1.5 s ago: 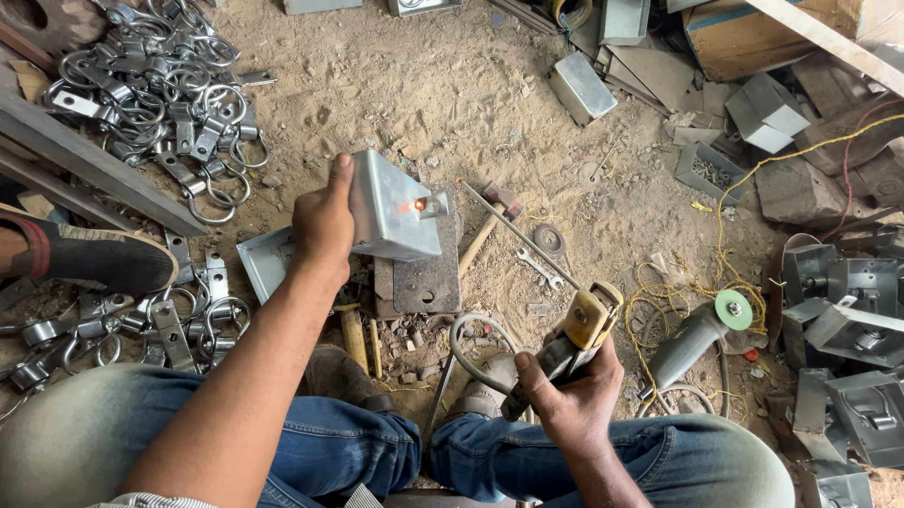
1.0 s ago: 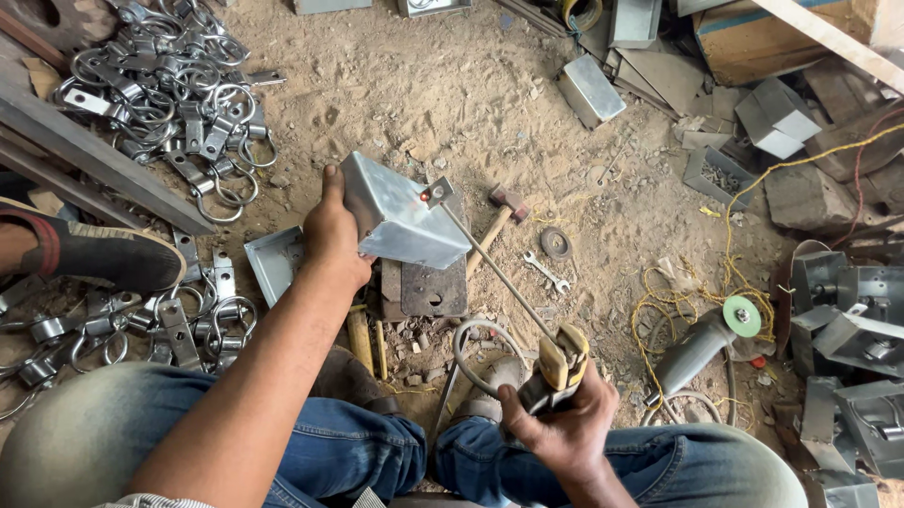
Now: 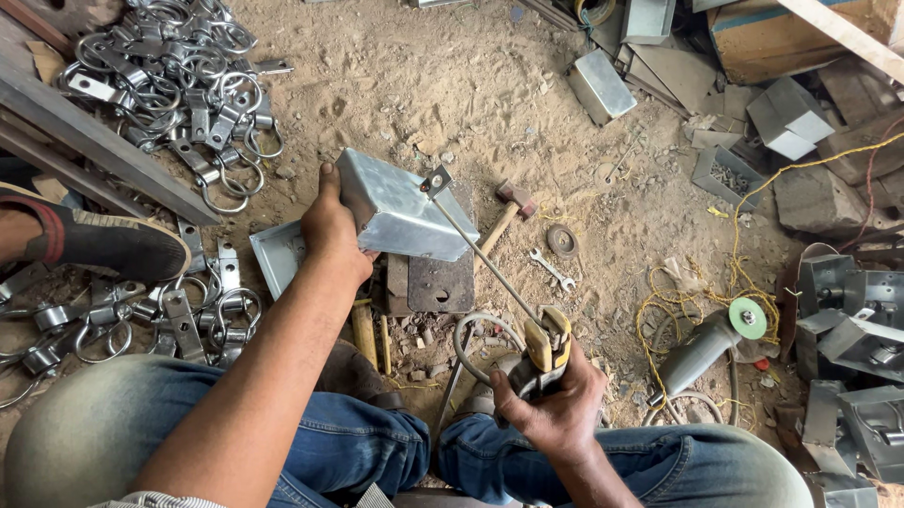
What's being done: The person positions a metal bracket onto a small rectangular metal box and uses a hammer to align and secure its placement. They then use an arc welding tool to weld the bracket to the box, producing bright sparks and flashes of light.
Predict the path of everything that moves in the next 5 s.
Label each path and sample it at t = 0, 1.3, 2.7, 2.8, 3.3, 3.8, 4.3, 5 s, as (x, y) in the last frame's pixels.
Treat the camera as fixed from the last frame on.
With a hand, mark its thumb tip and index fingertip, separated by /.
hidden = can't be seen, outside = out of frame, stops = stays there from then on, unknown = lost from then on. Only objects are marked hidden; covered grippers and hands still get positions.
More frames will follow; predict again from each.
yellow and black welding electrode holder with rod: (544, 351) (534, 352) (544, 351) (540, 350) (539, 347) (569, 352) (549, 343) (546, 339)
right hand: (496, 377)/(525, 342) (491, 373)/(528, 321) (498, 369)/(526, 337) (495, 371)/(521, 329) (493, 365)/(523, 321) (513, 363)/(544, 344) (500, 369)/(530, 329) (502, 366)/(530, 316)

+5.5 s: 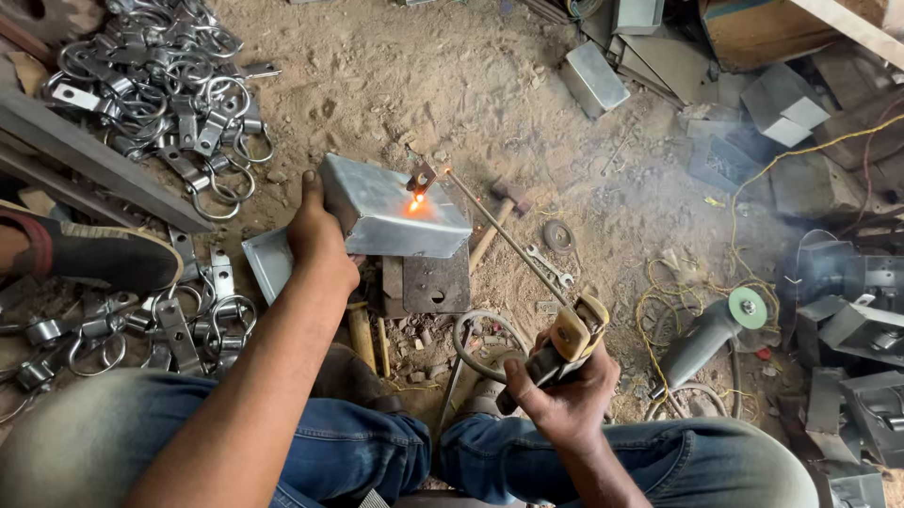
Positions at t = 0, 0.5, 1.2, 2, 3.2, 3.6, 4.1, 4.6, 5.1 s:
galvanized metal box with welded bracket: (393, 209) (397, 215) (409, 212) (411, 217) stops
yellow and black welding electrode holder with rod: (566, 343) (634, 286) (637, 314) (591, 326) (587, 327) (606, 309) (639, 307) (594, 323) (592, 326)
left hand: (307, 174)/(330, 190) (318, 183)/(347, 203) (352, 178)/(361, 231) (361, 190)/(359, 234) (362, 196)/(357, 242) (362, 193)/(365, 239) (369, 198)/(367, 240) (376, 203)/(369, 244) (375, 203)/(374, 245)
right hand: (514, 363)/(543, 343) (570, 318)/(608, 292) (581, 350)/(616, 320) (549, 366)/(578, 335) (543, 367)/(573, 336) (571, 336)/(578, 326) (597, 336)/(613, 321) (547, 364)/(574, 334) (546, 365)/(575, 341)

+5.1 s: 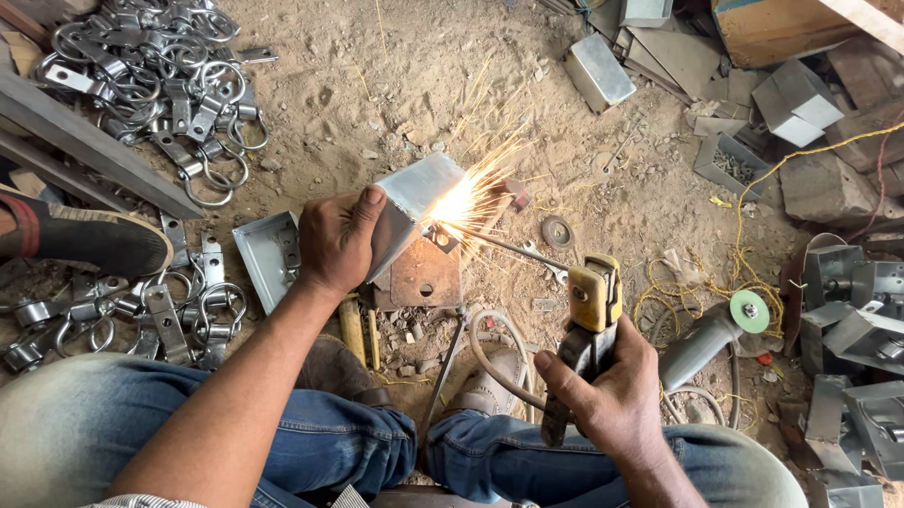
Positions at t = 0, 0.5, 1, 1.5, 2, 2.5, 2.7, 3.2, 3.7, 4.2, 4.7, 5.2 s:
galvanized metal box with welded bracket: (412, 209) (412, 209) (412, 210) (412, 206) (416, 205) (416, 207) (418, 205) (421, 204) (408, 201) (391, 219) (385, 225) (385, 224)
yellow and black welding electrode holder with rod: (590, 322) (603, 317) (594, 319) (593, 316) (663, 303) (648, 301) (650, 301) (654, 300) (661, 313) (572, 316) (528, 323) (507, 310)
left hand: (373, 190)/(371, 234) (374, 186)/(373, 232) (370, 191)/(368, 234) (375, 185)/(377, 214) (381, 187)/(370, 228) (379, 183)/(373, 228) (382, 184)/(376, 228) (386, 188)/(377, 226) (314, 159)/(368, 161) (323, 191)/(349, 211) (333, 220)/(342, 230) (341, 223)/(350, 233)
right hand: (543, 360)/(573, 336) (555, 356)/(586, 331) (545, 358)/(575, 332) (545, 348)/(573, 337) (605, 333)/(634, 310) (590, 336)/(624, 319) (591, 333)/(625, 318) (595, 331)/(627, 312) (598, 336)/(629, 315) (518, 333)/(541, 313) (483, 351)/(506, 332) (460, 342)/(488, 325)

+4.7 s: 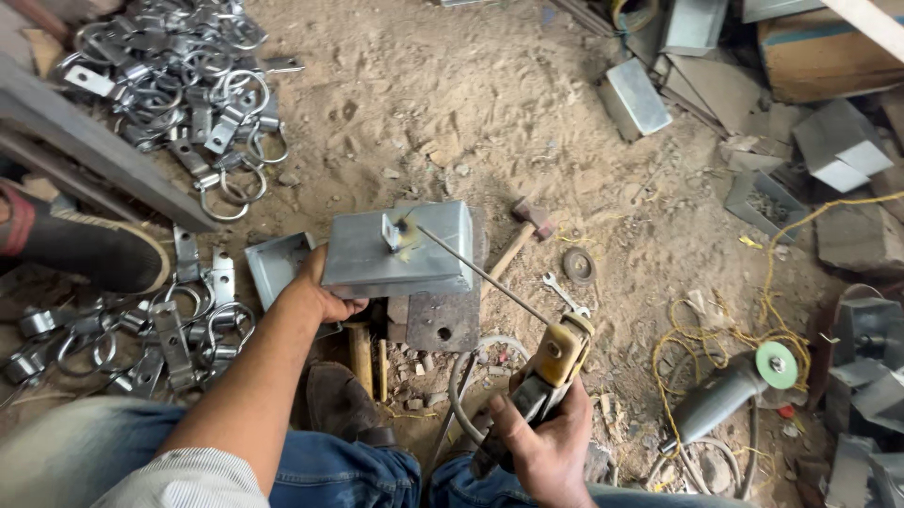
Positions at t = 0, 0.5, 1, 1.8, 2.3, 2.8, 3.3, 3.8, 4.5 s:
galvanized metal box with welded bracket: (401, 248) (400, 247) (401, 249) (400, 248) (403, 250) (400, 256) (424, 250) stops
yellow and black welding electrode holder with rod: (547, 374) (525, 357) (529, 362) (525, 361) (573, 356) (558, 361) (569, 356) (576, 375) (551, 392)
left hand: (348, 240)/(357, 251) (357, 243)/(365, 254) (358, 240)/(363, 251) (361, 236)/(363, 247) (352, 237)/(367, 250) (350, 228)/(371, 243) (352, 215)/(383, 234) (354, 211)/(378, 229) (515, 506)/(507, 456)
right hand: (497, 401)/(522, 380) (474, 389)/(503, 370) (478, 389)/(504, 360) (476, 396)/(503, 370) (515, 381)/(537, 363) (503, 386)/(525, 367) (508, 381)/(534, 361) (512, 396)/(550, 372) (498, 409)/(530, 393)

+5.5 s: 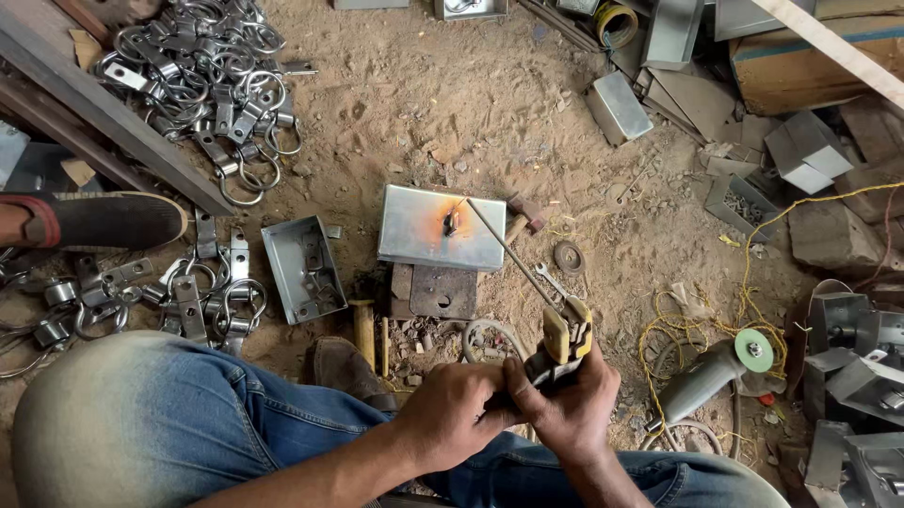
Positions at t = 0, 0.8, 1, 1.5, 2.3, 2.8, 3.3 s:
left hand: (527, 416)/(502, 403) (525, 418)/(520, 396) (524, 416)/(512, 400) (526, 414)/(504, 403) (523, 415)/(511, 399) (526, 416)/(510, 400) (523, 423)/(517, 396)
right hand: (510, 360)/(541, 341) (511, 362)/(533, 319) (507, 360)/(536, 321) (507, 359)/(538, 333) (507, 362)/(534, 332) (506, 361)/(536, 348) (514, 359)/(543, 338)

